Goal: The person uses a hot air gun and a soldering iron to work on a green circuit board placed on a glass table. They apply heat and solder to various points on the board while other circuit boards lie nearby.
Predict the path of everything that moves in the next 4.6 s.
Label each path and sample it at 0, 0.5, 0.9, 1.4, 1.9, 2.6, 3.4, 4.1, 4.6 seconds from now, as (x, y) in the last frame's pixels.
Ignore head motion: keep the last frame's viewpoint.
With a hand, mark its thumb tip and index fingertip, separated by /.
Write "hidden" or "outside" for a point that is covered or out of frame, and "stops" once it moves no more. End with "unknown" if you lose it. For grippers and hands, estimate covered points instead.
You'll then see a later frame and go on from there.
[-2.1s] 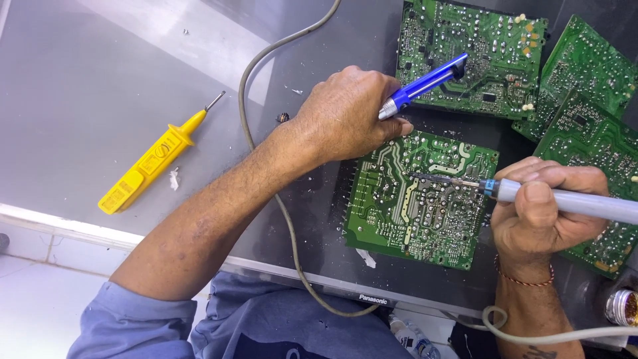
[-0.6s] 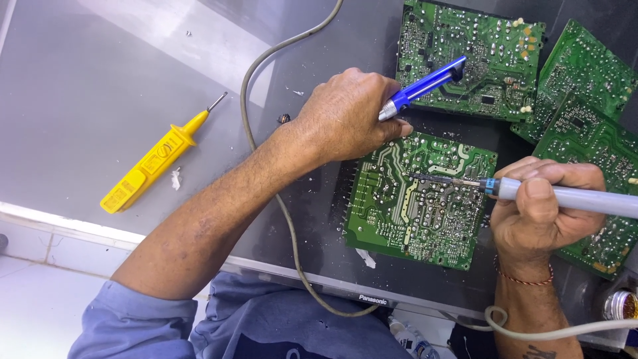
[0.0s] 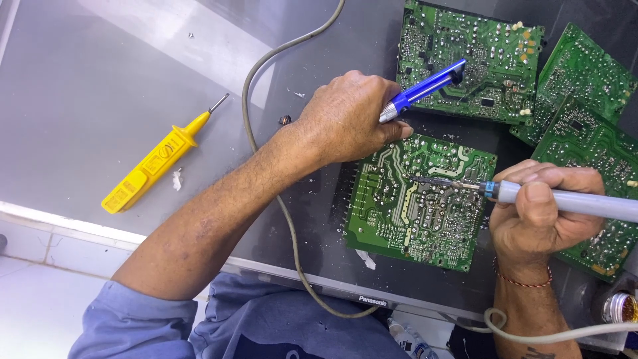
right hand: (536, 178)/(543, 182) (533, 178)/(539, 181) (532, 178)/(536, 182) (532, 178)/(538, 180) (533, 179)/(539, 180) (528, 187)/(538, 193) (528, 190)/(537, 195) (531, 181)/(541, 185) (531, 183)/(539, 188)

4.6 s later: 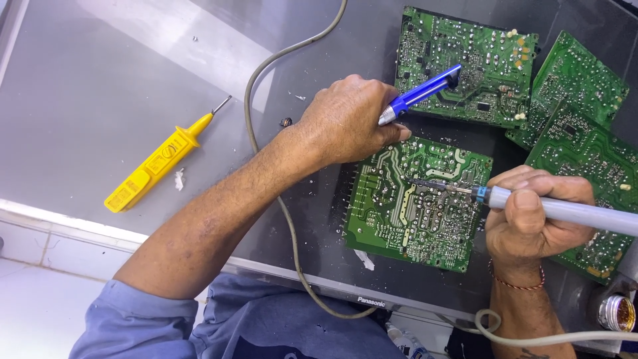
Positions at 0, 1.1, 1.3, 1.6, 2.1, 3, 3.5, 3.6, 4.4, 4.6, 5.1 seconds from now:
grey-handled soldering iron: (550, 208) (554, 207) (553, 207) (551, 208) (554, 208) (551, 207) (545, 211) (544, 215) (533, 214) stops
right hand: (525, 184)/(533, 189) (528, 183)/(536, 188) (526, 183)/(533, 189) (523, 185)/(532, 190) (529, 184)/(537, 188) (526, 185)/(535, 187) (519, 192)/(527, 194) (518, 195)/(527, 195) (506, 194)/(514, 199) stops

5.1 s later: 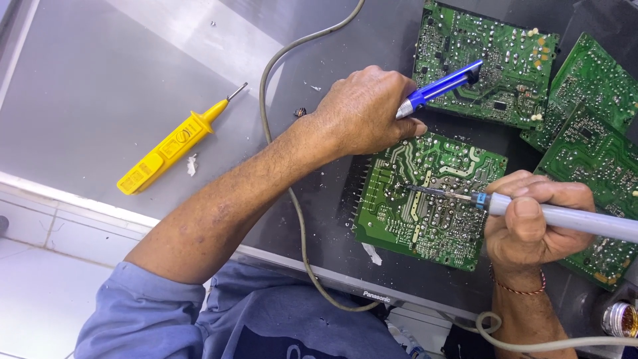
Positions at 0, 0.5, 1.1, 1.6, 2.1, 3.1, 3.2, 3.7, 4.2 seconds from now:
grey-handled soldering iron: (550, 215) (547, 219) (546, 226) (547, 221) (573, 205) (576, 192) stops
right hand: (523, 194)/(531, 198) (520, 198)/(528, 200) (518, 207)/(530, 209) (521, 199)/(529, 204) (552, 185)/(552, 190) (552, 173)/(555, 177) stops

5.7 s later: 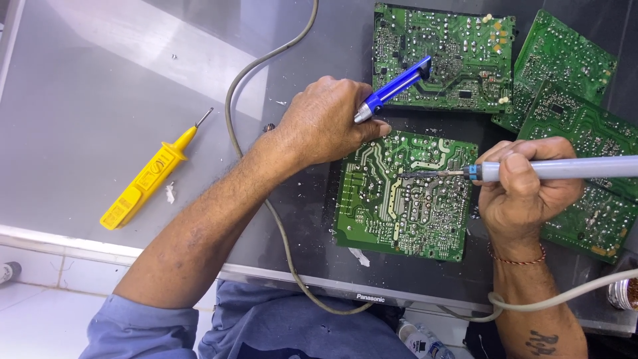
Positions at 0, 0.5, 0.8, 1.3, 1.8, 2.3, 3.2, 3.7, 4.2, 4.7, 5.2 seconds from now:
grey-handled soldering iron: (542, 170) (543, 168) (544, 169) (543, 168) (545, 167) (544, 166) (590, 209) (556, 226) (546, 231) (533, 227) (529, 224)
blue desoldering pump: (382, 95) (381, 94) (382, 94) (381, 95) (382, 94) (380, 96) (375, 95) (368, 101) (362, 110) (359, 115) (358, 115)
left hand: (390, 132)/(365, 120) (390, 134)/(366, 119) (391, 134)/(365, 120) (389, 132)/(364, 121) (389, 134)/(363, 121) (390, 132)/(363, 121) (385, 130)/(362, 122) (381, 132)/(361, 118) (382, 135)/(373, 130) (381, 140)/(361, 142) (382, 141)/(361, 141)
right hand: (513, 154)/(520, 158) (514, 153)/(519, 157) (515, 153)/(522, 157) (515, 153)/(520, 158) (515, 154)/(521, 157) (514, 152)/(516, 155) (559, 185)/(551, 185) (522, 199)/(518, 199) (513, 199)/(511, 203) (497, 191)/(497, 193) (493, 190)/(492, 190)

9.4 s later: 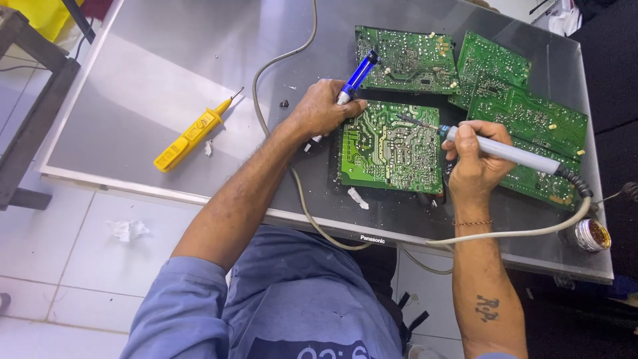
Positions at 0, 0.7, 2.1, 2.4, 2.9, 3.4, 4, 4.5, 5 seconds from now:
grey-handled soldering iron: (488, 146) (501, 145) (526, 148) (524, 144) (519, 140) (509, 143) (511, 144) (504, 146) (513, 147)
blue desoldering pump: (347, 92) (349, 92) (351, 84) (346, 87) (337, 100) stops
left hand: (365, 108)/(351, 112) (365, 109)/(352, 112) (373, 101)/(351, 106) (365, 101)/(345, 106) (355, 122)/(338, 124) (355, 115)/(344, 115) stops
right hand: (462, 125)/(462, 127) (473, 124)/(472, 129) (499, 125)/(498, 126) (497, 120)/(498, 123) (500, 125)/(497, 126) (482, 130)/(481, 133) (482, 135)/(484, 137) (475, 144)/(472, 143) (484, 140)/(482, 140)

